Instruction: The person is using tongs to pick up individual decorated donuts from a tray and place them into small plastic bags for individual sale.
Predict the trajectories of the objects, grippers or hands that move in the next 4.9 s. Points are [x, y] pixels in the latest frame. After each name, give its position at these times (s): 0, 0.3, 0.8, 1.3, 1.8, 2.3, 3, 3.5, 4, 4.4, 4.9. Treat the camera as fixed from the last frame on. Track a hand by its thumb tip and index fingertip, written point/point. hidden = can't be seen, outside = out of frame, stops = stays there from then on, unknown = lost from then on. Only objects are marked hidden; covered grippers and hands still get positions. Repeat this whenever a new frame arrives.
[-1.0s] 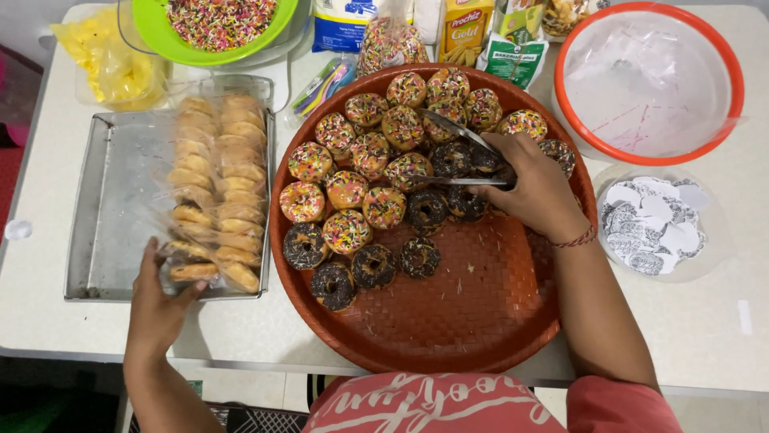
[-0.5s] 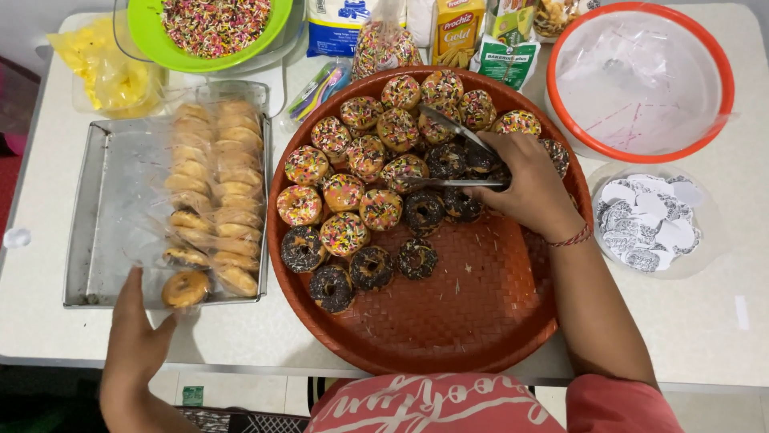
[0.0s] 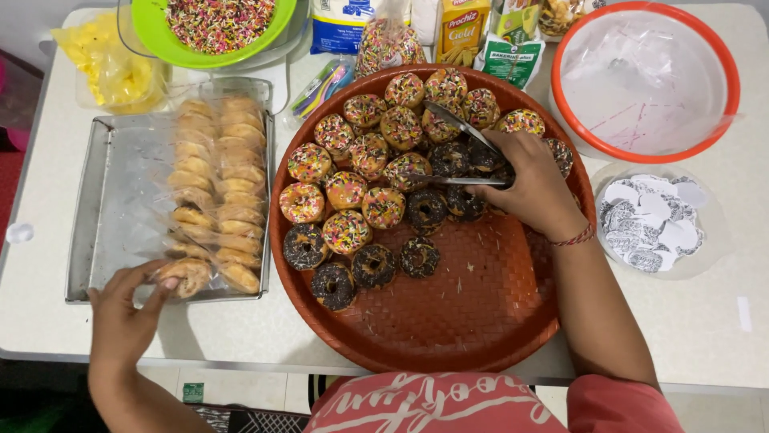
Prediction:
metal tongs: [466, 158] [467, 157] [472, 157] [459, 174] [471, 172] [471, 172] [471, 172] [471, 172] [445, 171] [437, 174] [467, 236]
bagged golden donut: [184, 278] [189, 276] [206, 278] [193, 276] stops
small clear plastic bag: hidden hidden hidden hidden hidden [599, 103] [435, 182] [436, 177] [426, 147] [395, 109] [404, 115]
left hand: [173, 286]/[168, 265] [149, 282]/[163, 266] [197, 264]/[190, 246] [226, 244]/[214, 232] [386, 196]/[386, 180] [449, 190]/[454, 175] [438, 179]/[448, 128] [434, 176]/[433, 154] [408, 132]/[413, 144] [370, 96]/[377, 125] [388, 113]/[384, 123]
right hand: [470, 190]/[483, 134] [472, 192]/[484, 134] [471, 192]/[481, 135] [466, 213]/[470, 145] [566, 101]/[580, 70] [606, 101]/[591, 102] [439, 173]/[430, 175] [445, 162]/[445, 161] [441, 184]/[456, 144] [457, 215]/[467, 141] [523, 262]/[493, 211]

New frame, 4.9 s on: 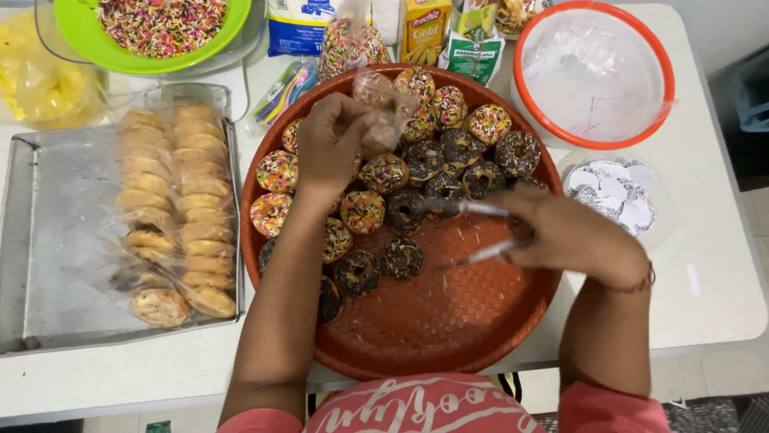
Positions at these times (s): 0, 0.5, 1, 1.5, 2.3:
metal tongs: [478, 233] [461, 267] [464, 178] [453, 145] [455, 150]
small clear plastic bag: [384, 117] [387, 126] [376, 119] [364, 123] [374, 121]
chocolate sprinkle donut: [402, 257] [408, 262] [387, 163] [385, 126] [388, 131]
left hand: [368, 115]/[365, 126] [382, 127]/[373, 130] [367, 116]/[357, 118] [362, 111]/[364, 116] [370, 113]/[378, 104]
right hand: [513, 255]/[479, 207] [488, 283]/[474, 244] [479, 209]/[471, 157] [461, 186]/[456, 155] [463, 184]/[457, 158]

